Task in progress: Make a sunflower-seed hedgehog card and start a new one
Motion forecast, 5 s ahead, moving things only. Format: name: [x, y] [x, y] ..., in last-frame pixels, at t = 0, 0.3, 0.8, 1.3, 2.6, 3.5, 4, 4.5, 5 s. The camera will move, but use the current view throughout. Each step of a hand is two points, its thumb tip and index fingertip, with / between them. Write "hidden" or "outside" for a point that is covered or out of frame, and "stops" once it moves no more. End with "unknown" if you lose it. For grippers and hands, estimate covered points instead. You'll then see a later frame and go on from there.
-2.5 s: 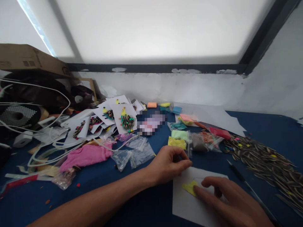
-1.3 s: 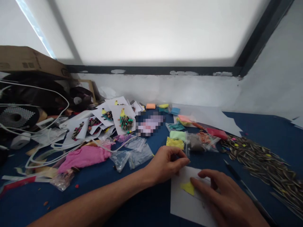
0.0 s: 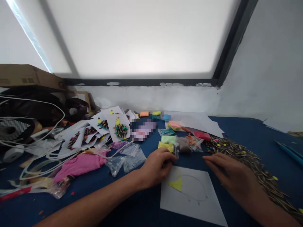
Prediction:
white paper card with hedgehog outline and yellow clay head: [190, 194] [190, 194] [190, 194] [190, 194] [189, 198] [188, 197] [186, 196] [184, 196] [188, 195]
black pen: hidden hidden hidden hidden [216, 168] [223, 160] [228, 187] [222, 174] [218, 176]
left hand: [169, 162]/[178, 162] [169, 165]/[177, 163] [169, 165]/[179, 164] [170, 165]/[178, 165] [172, 169]/[177, 170] [173, 169]/[176, 171] [171, 171]/[175, 171] [169, 175]/[176, 172] [173, 176]/[171, 173]
right hand: [208, 161]/[202, 159] [209, 160]/[205, 162] [208, 160]/[205, 161] [203, 168]/[199, 169] [217, 171]/[225, 178] [220, 159]/[224, 170] [216, 169]/[202, 166] [208, 166]/[194, 172] [203, 169]/[189, 172]

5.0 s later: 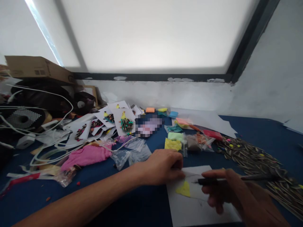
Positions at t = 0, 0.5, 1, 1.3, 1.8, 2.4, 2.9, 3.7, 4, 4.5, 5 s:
white paper card with hedgehog outline and yellow clay head: [198, 197] [195, 194] [193, 194] [193, 194] [193, 194] [193, 194] [193, 194] [192, 195] stops
black pen: [237, 180] [228, 182] [227, 183] [225, 184] [224, 184] [230, 183] [224, 183] [233, 178] [233, 188] [226, 189] [226, 189]
left hand: [181, 175]/[179, 171] [179, 174]/[183, 171] [178, 169]/[183, 171] [178, 170]/[183, 170] [178, 169]/[183, 170] [178, 170]/[183, 170] [178, 170]/[183, 170] [181, 169]/[185, 167] [184, 171]/[188, 171] stops
right hand: [218, 170]/[200, 172] [196, 175]/[195, 184] [195, 177]/[192, 185] [194, 179]/[191, 187] [194, 181]/[191, 189] [197, 177]/[193, 186] [194, 177]/[191, 185] [203, 175]/[204, 192] [199, 182]/[196, 187] [197, 180]/[192, 183] [197, 182]/[192, 185]

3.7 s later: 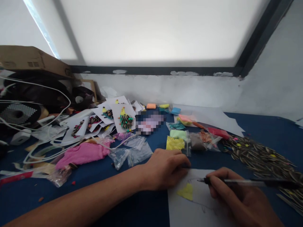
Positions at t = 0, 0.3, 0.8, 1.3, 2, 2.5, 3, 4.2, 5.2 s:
black pen: [245, 183] [245, 195] [237, 195] [237, 195] [239, 196] [243, 195] [247, 194] [243, 196] [246, 197]
left hand: [184, 170]/[189, 168] [188, 172]/[192, 172] stops
right hand: [210, 178]/[211, 196] [206, 186]/[202, 190] [203, 183]/[197, 185] [203, 186]/[196, 188] [204, 187]/[199, 192] unknown

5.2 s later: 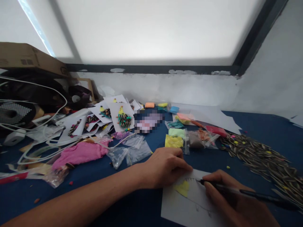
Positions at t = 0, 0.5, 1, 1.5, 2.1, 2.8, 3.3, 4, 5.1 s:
black pen: [243, 192] [251, 192] [248, 193] [252, 194] [252, 194] [252, 195] [259, 197] stops
right hand: [205, 181]/[202, 187] [208, 182]/[206, 188] [210, 180]/[206, 185] [208, 183]/[206, 190] [211, 181]/[211, 189] [209, 184]/[210, 191] [214, 184]/[214, 189] [212, 185]/[212, 191] [214, 184]/[215, 191]

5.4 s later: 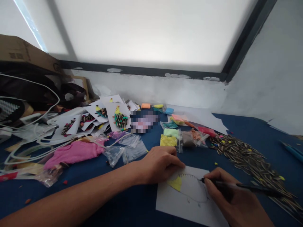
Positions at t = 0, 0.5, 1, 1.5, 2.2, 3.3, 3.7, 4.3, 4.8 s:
black pen: [240, 187] [235, 197] [220, 187] [221, 188] [222, 187] [226, 187] [226, 188] [230, 188] [230, 189]
right hand: [202, 178]/[204, 187] [197, 181]/[195, 185] [191, 177]/[187, 182] [190, 178]/[187, 184] [192, 178]/[190, 183] [195, 178]/[192, 183] [195, 178]/[193, 185] [197, 178]/[196, 184] [197, 178]/[195, 185]

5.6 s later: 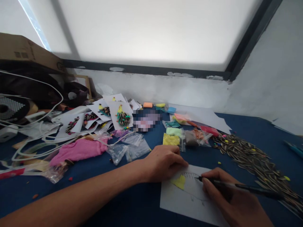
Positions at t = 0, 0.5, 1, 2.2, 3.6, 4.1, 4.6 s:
black pen: [237, 187] [239, 187] [241, 186] [246, 188] [251, 191] stops
right hand: [202, 178]/[201, 183] [203, 179]/[202, 186] [204, 178]/[201, 184] [208, 179]/[207, 186] [211, 181]/[212, 186] stops

